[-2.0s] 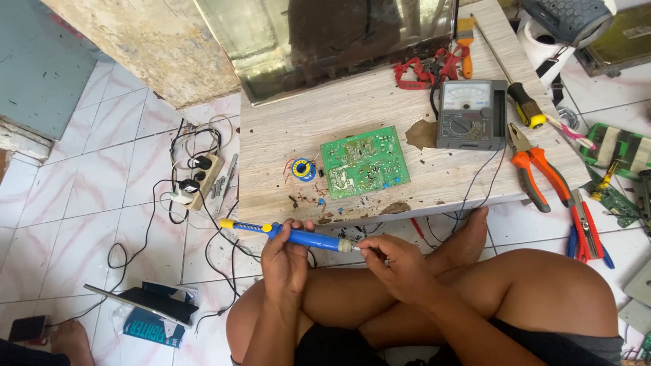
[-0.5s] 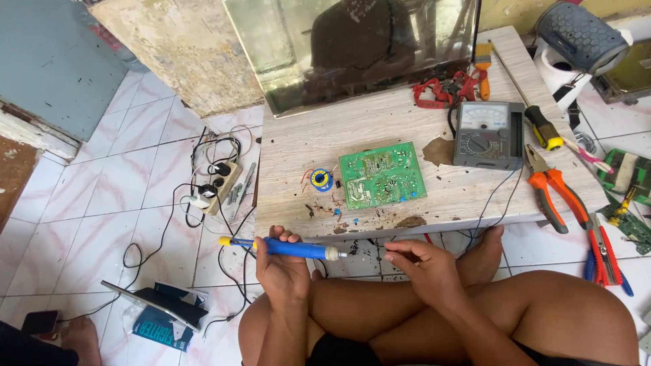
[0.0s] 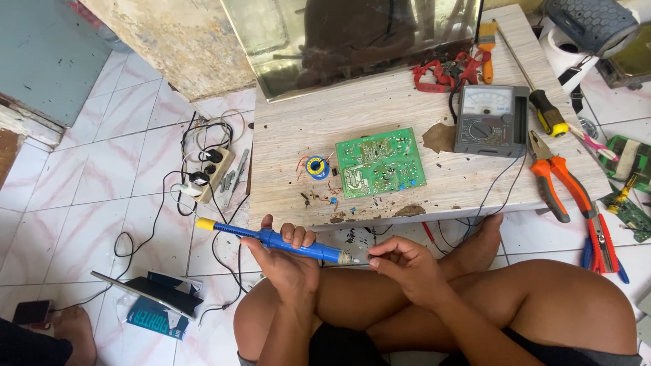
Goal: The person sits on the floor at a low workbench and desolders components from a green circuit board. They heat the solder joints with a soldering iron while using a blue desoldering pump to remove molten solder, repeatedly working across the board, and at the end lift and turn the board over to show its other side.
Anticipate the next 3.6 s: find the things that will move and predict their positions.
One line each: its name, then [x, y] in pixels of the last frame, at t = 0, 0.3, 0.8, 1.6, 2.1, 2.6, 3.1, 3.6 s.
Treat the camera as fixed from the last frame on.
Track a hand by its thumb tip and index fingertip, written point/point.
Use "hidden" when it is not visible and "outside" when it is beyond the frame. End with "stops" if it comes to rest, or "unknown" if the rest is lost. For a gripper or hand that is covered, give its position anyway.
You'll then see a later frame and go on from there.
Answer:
left hand: [240, 242]/[266, 218] [238, 242]/[265, 221] [236, 242]/[264, 222] [239, 242]/[267, 222] [245, 241]/[274, 221] [246, 239]/[275, 226] [241, 247]/[269, 229] [242, 259]/[270, 228]
right hand: [376, 266]/[371, 256] [376, 259]/[365, 251] [384, 254]/[376, 252] [382, 256]/[374, 249] [368, 272]/[362, 263] [366, 280]/[360, 274] [367, 280]/[361, 274] [371, 277]/[365, 270]

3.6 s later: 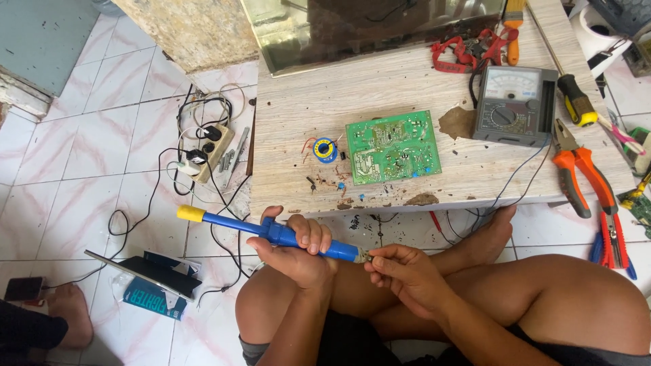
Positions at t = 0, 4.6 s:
blue desoldering pump with yellow cap: [281, 235] [344, 245]
left hand: [246, 243]/[275, 210] [369, 291]/[367, 240]
right hand: [378, 263]/[372, 255] [516, 219]/[494, 211]

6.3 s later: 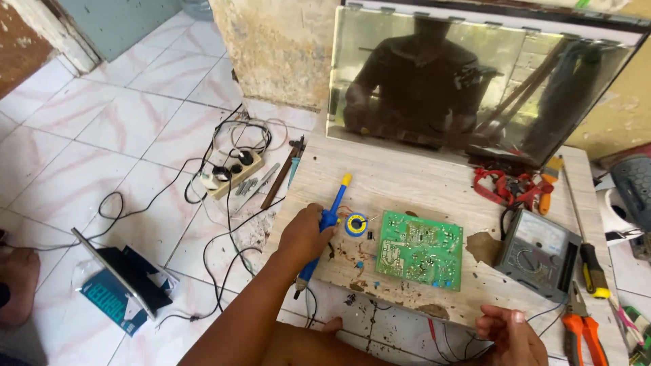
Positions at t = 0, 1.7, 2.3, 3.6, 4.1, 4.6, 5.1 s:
light blue soldering iron: [295, 166] [325, 229] outside outside [564, 302] [496, 305] [476, 300]
blue and yellow solder spool: [356, 225] [356, 225] [356, 225] [356, 225] [356, 225] [358, 236] [369, 261]
left hand: [332, 230]/[318, 212] [327, 280]/[334, 267] outside outside [369, 255]/[381, 223] [377, 224]/[372, 209] [389, 254]/[384, 234]
right hand: [517, 314]/[490, 311] [472, 360]/[483, 342] outside outside [590, 326]/[589, 314] [515, 321]/[513, 310] [494, 312]/[491, 302]

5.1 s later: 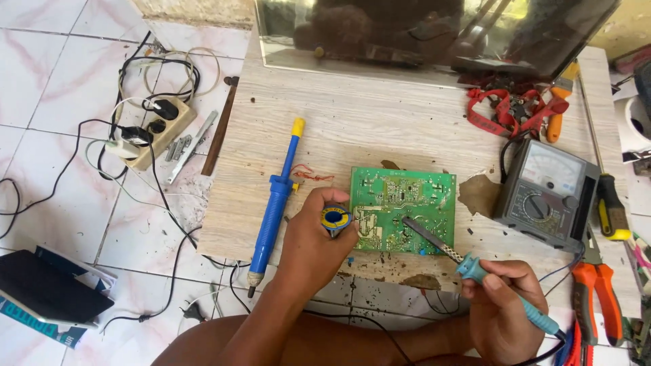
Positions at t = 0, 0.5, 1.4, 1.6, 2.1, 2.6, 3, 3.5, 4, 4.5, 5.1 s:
light blue soldering iron: [471, 268] [459, 272] [447, 268] stops
blue and yellow solder spool: [335, 218] [350, 224] [359, 228] [359, 227] [360, 227] [359, 226] [349, 221] [356, 227] [360, 230] [361, 231] [338, 210]
left hand: [354, 229]/[344, 201] [357, 243]/[350, 205] [362, 244]/[356, 204] [363, 244]/[356, 203] [364, 243]/[358, 203] [361, 243]/[356, 200] [356, 239]/[348, 197] [359, 250]/[356, 199] [363, 250]/[361, 202] [364, 250]/[362, 203] [349, 229]/[338, 185]
right hand: [493, 282]/[490, 268] [482, 279]/[477, 271] [466, 274]/[464, 267] stops

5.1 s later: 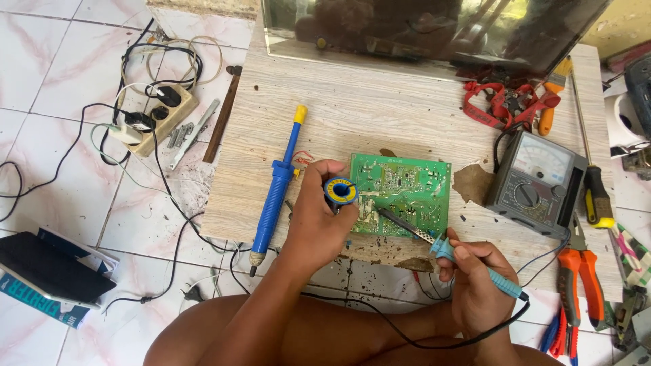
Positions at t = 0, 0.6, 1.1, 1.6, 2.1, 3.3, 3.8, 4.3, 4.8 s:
blue desoldering pump with yellow cap: [278, 187] [278, 187] [278, 187] [278, 187] [278, 187] [272, 163] [322, 183] [382, 297] [392, 303]
light blue soldering iron: [442, 248] [498, 255] [486, 253] [471, 262] [475, 255] [502, 238] [514, 242] [550, 250] [494, 251]
blue and yellow solder spool: [340, 192] [435, 256] [453, 278] [438, 273] [391, 234] [327, 213] stops
left hand: [350, 208]/[341, 167] [409, 250]/[415, 218] [418, 273]/[422, 240] [421, 274]/[415, 243] [393, 241]/[373, 219] [282, 187]/[270, 155] [336, 197]/[341, 188] [384, 331]/[378, 307] [397, 335]/[400, 312]
right hand: [462, 251]/[459, 247] [459, 285]/[485, 277] [454, 286]/[481, 275] [434, 289]/[461, 280] [445, 278]/[467, 275] [524, 256]/[522, 244] [543, 258]/[538, 247] [586, 278]/[568, 256] [514, 276]/[518, 256]

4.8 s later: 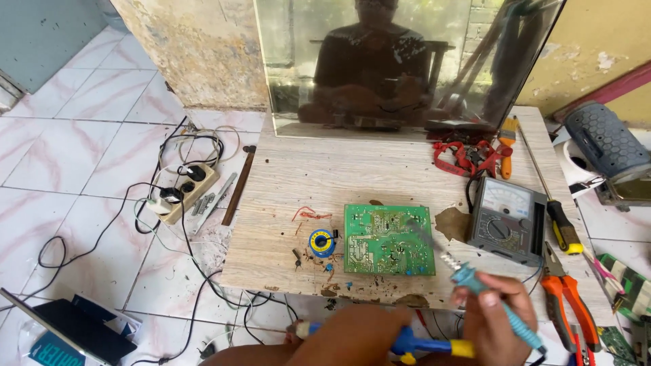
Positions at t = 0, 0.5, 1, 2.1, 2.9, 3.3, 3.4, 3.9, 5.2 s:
blue desoldering pump with yellow cap: [392, 341] [302, 236] [290, 219] [305, 225] [309, 224] [312, 224] [313, 224] [315, 224] [321, 227]
light blue soldering iron: [466, 277] [440, 266] [433, 277] [417, 283] stops
green circuit board: [389, 239] [389, 239] [376, 246] stops
left hand: [390, 359]/[392, 339] [322, 245]/[312, 212] [295, 228]/[295, 196] [318, 237]/[310, 199] [325, 238]/[314, 201] [329, 238]/[317, 201] [330, 238]/[318, 200] [332, 238]/[319, 200] [342, 241]/[329, 203]
right hand: [486, 297]/[486, 280] [457, 270]/[455, 264] [449, 284]/[447, 276] [427, 289]/[429, 279] [429, 287]/[431, 279] stops

